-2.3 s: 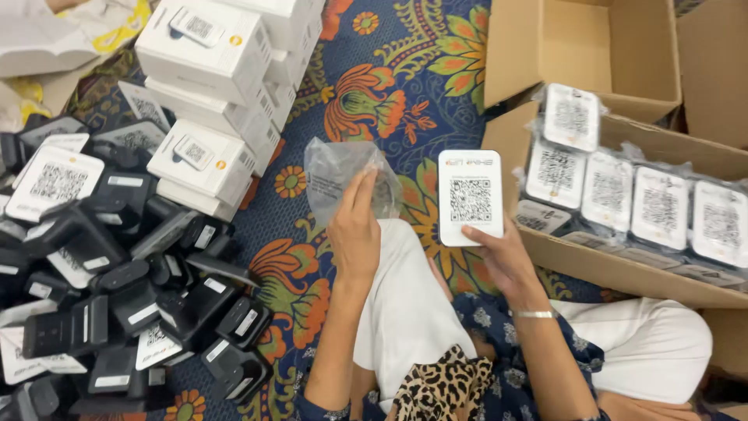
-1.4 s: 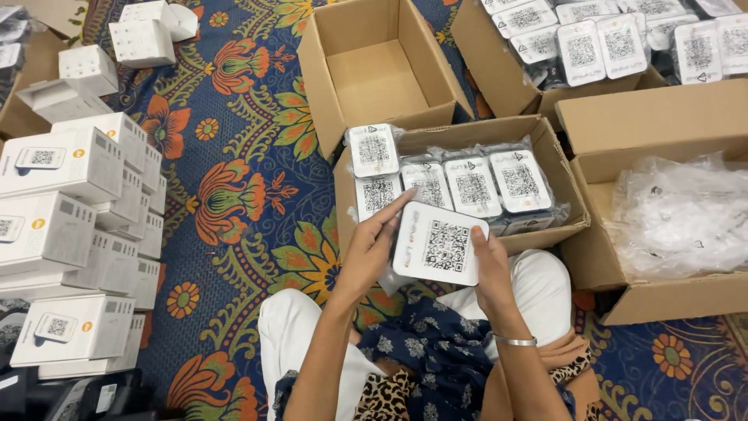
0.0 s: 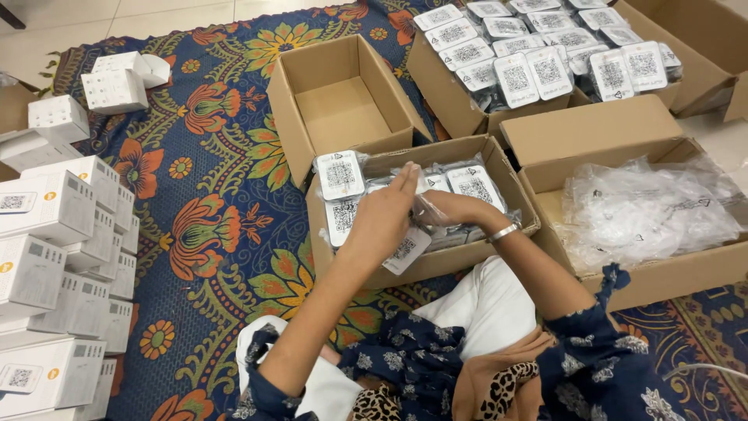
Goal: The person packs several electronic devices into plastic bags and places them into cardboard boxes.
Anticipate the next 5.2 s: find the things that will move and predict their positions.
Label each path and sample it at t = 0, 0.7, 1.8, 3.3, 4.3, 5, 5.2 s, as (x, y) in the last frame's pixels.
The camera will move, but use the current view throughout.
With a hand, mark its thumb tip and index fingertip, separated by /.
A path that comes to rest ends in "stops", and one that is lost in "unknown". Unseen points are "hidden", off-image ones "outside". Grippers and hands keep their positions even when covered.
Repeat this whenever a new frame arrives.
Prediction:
black device with white QR code face: (404, 248) (407, 332) (402, 301) (378, 162) stops
clear plastic bag: (411, 234) (409, 325) (403, 291) (378, 161) stops
clear plastic bag: hidden hidden hidden hidden hidden (510, 199) (452, 216)
left hand: (400, 216)/(414, 165) (412, 282)/(402, 257) (383, 273)/(396, 266) (372, 195)/(377, 194) (470, 213)/(471, 209) (430, 180)/(430, 177) (394, 186)/(407, 198)
right hand: (418, 218)/(415, 214) (408, 278)/(407, 268) (410, 283)/(406, 276) (385, 169)/(383, 166) (525, 182)/(539, 175) (553, 181)/(522, 181) (501, 193)/(483, 189)

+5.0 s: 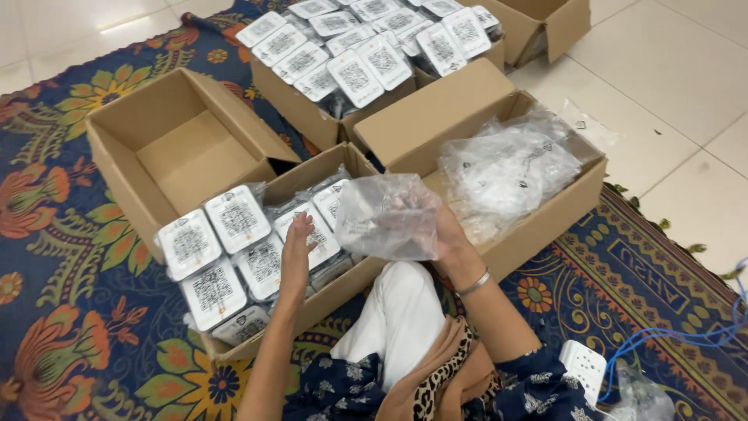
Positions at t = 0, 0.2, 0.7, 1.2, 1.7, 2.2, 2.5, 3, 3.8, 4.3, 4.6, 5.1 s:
black device with white QR code face: hidden hidden hidden hidden hidden hidden hidden outside outside outside outside (143, 380)
clear plastic bag: (386, 218) (336, 253) (237, 290) (242, 297) (239, 318) (147, 355) (91, 398) outside outside outside outside outside
left hand: (299, 223)/(304, 213) (260, 243)/(287, 244) (159, 312)/(169, 301) (157, 324)/(192, 314) (144, 325)/(148, 314) (217, 351)/(135, 338) (202, 378)/(153, 356) outside outside outside outside outside
right hand: (419, 188)/(391, 195) (375, 215)/(357, 215) (332, 237)/(316, 244) (302, 263)/(290, 267) (304, 277)/(290, 246) (241, 306)/(223, 272) (165, 350)/(151, 320) (102, 416)/outside outside outside (91, 414)/(106, 381) (237, 325)/(236, 294)

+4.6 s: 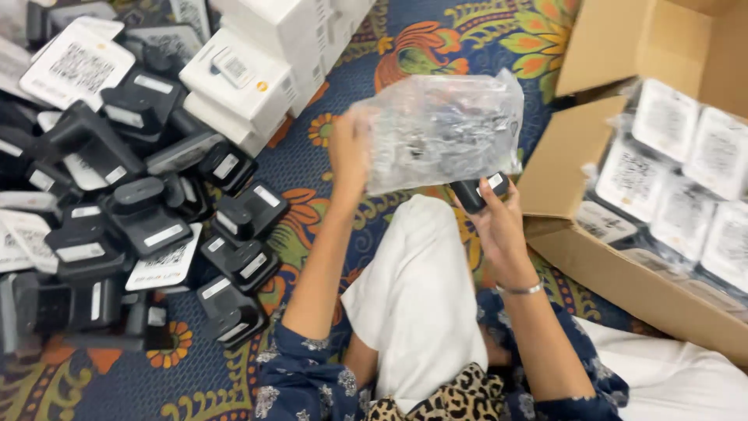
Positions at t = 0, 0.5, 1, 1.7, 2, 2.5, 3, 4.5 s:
black device with white QR code face: (473, 181) (671, 258) (726, 288) outside (723, 299) outside (747, 258) (720, 286)
clear plastic bag: (438, 131) (529, 96) (623, 168) (639, 246) (636, 250) (669, 177) (720, 272) (711, 261)
left hand: (362, 117)/(371, 113) (500, 34)/outside (629, 120)/(647, 113) (734, 201)/(717, 194) outside (747, 322)/outside outside (653, 238)/(618, 285)
right hand: (487, 184)/(500, 174) (666, 283)/(676, 257) (672, 310)/(693, 298) outside (712, 320)/(685, 305) outside/(739, 310) outside outside/(743, 223)

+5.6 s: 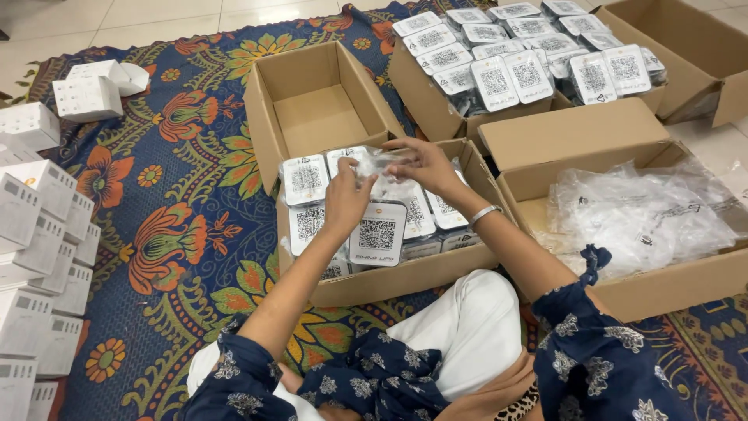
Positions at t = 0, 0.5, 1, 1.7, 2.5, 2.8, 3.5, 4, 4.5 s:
black device with white QR code face: (378, 233) (381, 231) (413, 165) (401, 164) (407, 154) stops
clear plastic bag: (378, 214) (381, 223) (413, 164) (401, 163) (407, 153) stops
clear plastic bag: hidden hidden hidden hidden (551, 246) (541, 236) (562, 183) (428, 215) (367, 221)
left hand: (375, 175)/(359, 167) (397, 213)/(383, 197) (401, 185)/(398, 184) (403, 200)/(405, 175) (522, 210)/(526, 186) (536, 228)/(544, 216) (522, 225)/(529, 213) (347, 168)/(364, 169) (293, 195)/(296, 195)
right hand: (390, 169)/(385, 146) (402, 181)/(399, 183) (427, 161)/(420, 159) (413, 179)/(420, 153) (562, 213)/(570, 208) (530, 233)/(546, 206) (593, 182)/(585, 181) (491, 187)/(470, 194) (449, 187)/(429, 183)

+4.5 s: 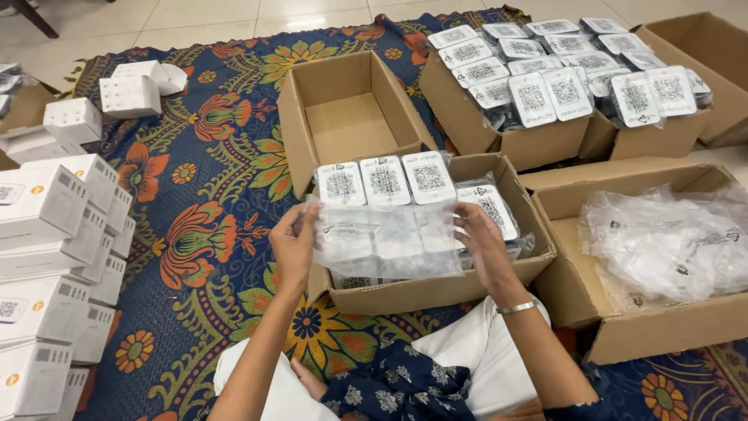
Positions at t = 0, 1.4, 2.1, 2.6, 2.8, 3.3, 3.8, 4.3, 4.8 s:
black device with white QR code face: hidden hidden hidden outside outside outside outside (214, 328) (382, 229)
clear plastic bag: (386, 240) (381, 223) (377, 248) (273, 260) (199, 292) outside outside (121, 301) (280, 217)
left hand: (314, 209)/(318, 209) (345, 217)/(342, 210) (357, 239)/(311, 202) (303, 288)/(292, 245) (207, 306)/(185, 289) outside outside (188, 311)/(174, 291) (265, 202)/(255, 211)
right hand: (472, 212)/(451, 205) (442, 237)/(453, 194) (455, 232)/(421, 196) (315, 252)/(296, 232) (230, 285)/(214, 280) (127, 408)/(133, 420) outside (256, 311)/(245, 297) (406, 255)/(397, 258)

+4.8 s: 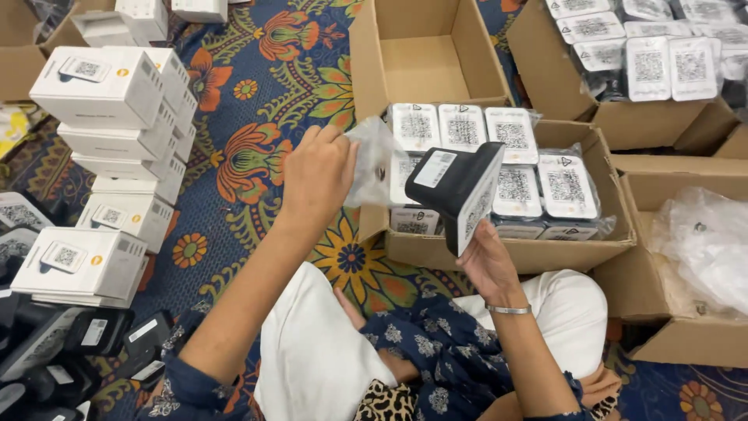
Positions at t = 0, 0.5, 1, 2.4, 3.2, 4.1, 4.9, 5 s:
black device with white QR code face: (458, 193) (472, 195) (474, 213) (479, 229) (479, 234) (564, 136) (540, 125) (541, 123)
clear plastic bag: (372, 161) (415, 220) (423, 208) (488, 218) (476, 214) (563, 137) (538, 125) (539, 124)
left hand: (357, 143)/(344, 151) (418, 173)/(435, 146) (434, 189)/(470, 154) (500, 190)/(534, 149) (486, 160)/(481, 162) (516, 144)/(528, 144) (544, 150)/(543, 126) (542, 150)/(542, 126)
right hand: (478, 224)/(466, 225) (514, 220)/(489, 207) (511, 226)/(496, 215) (492, 195)/(497, 174) (505, 175)/(499, 168) (596, 153)/(569, 148) (550, 129)/(557, 128) (556, 124)/(564, 121)

